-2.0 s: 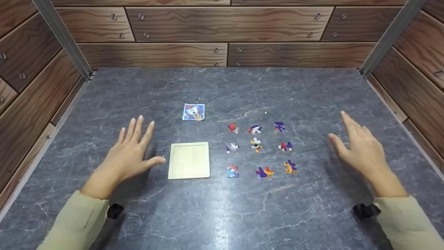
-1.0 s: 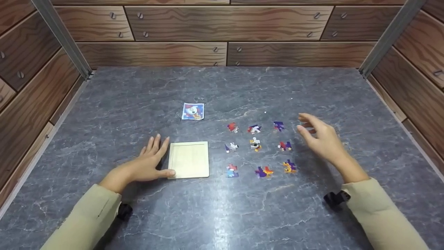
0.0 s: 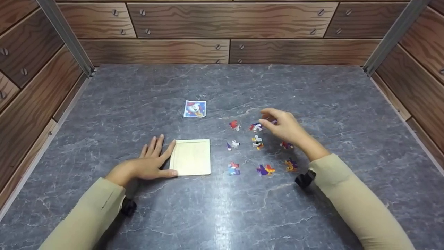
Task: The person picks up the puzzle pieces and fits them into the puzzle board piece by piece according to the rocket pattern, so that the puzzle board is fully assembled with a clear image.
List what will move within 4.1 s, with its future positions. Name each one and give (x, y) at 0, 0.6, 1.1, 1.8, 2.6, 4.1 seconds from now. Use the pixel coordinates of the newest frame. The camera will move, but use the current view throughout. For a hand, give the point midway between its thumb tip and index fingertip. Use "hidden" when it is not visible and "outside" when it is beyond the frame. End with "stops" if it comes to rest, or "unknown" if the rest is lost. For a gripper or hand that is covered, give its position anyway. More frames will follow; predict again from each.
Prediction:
red and white corner puzzle piece: (234, 125) (234, 125) (234, 125) (234, 126) (235, 125) (198, 145)
right hand: (264, 120) (251, 121) (245, 127) (242, 129) (245, 129) (209, 149)

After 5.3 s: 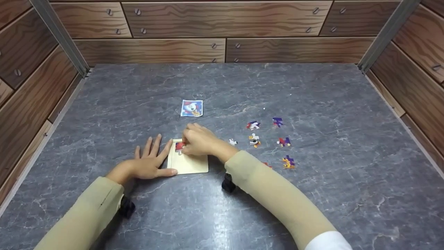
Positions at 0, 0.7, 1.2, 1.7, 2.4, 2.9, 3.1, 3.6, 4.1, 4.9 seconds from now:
red, white and purple puzzle piece: (253, 125) (253, 125) (253, 125) (253, 125) (253, 125) (253, 125) (253, 125) (253, 126) (252, 126) (240, 126)
right hand: (193, 151) (189, 148) (195, 140) (218, 129) (245, 123) (261, 125) (262, 127) (262, 130) (262, 132) (252, 131)

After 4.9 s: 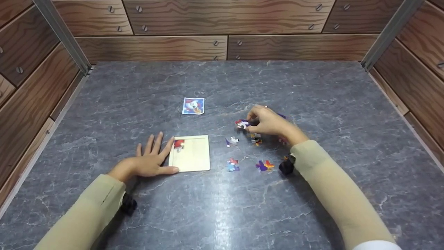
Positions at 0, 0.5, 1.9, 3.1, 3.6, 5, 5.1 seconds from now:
red, white and purple puzzle piece: (242, 124) (227, 127) (195, 143) (190, 143) stops
right hand: (253, 129) (239, 132) (208, 146) (198, 147) (203, 140) (250, 128) (253, 127)

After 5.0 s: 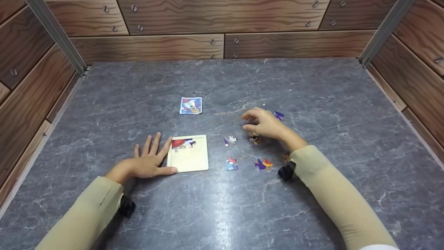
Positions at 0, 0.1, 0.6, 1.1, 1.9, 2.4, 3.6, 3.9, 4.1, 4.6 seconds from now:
purple corner puzzle piece: (278, 116) (278, 116) (278, 116) (279, 116) (279, 116) (278, 117) (273, 120) (265, 121) (261, 122) (247, 126)
right hand: (248, 127) (251, 126) (272, 121) (286, 121) (286, 122) (285, 123) (281, 124) (274, 126) (269, 127) (256, 130)

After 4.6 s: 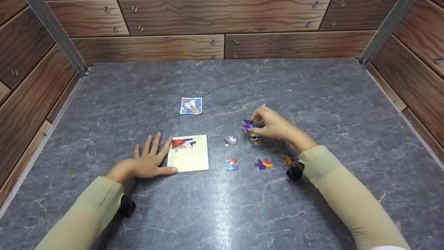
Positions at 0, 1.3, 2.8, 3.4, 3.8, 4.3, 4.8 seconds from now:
purple corner puzzle piece: (247, 126) (211, 134) (198, 143) stops
right hand: (256, 130) (221, 138) (209, 146) (207, 145) (213, 138) (230, 136) (239, 139)

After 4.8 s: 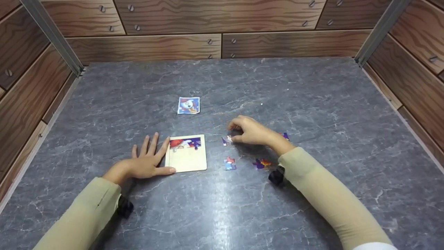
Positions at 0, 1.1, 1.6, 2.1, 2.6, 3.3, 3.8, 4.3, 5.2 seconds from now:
white puzzle piece with purple edge: (228, 140) (228, 141) (228, 141) (227, 139) (223, 139) (211, 141) (200, 144) (187, 146) (178, 152)
right hand: (237, 138) (237, 145) (238, 144) (237, 142) (233, 143) (221, 144) (211, 147) (199, 150) (191, 156)

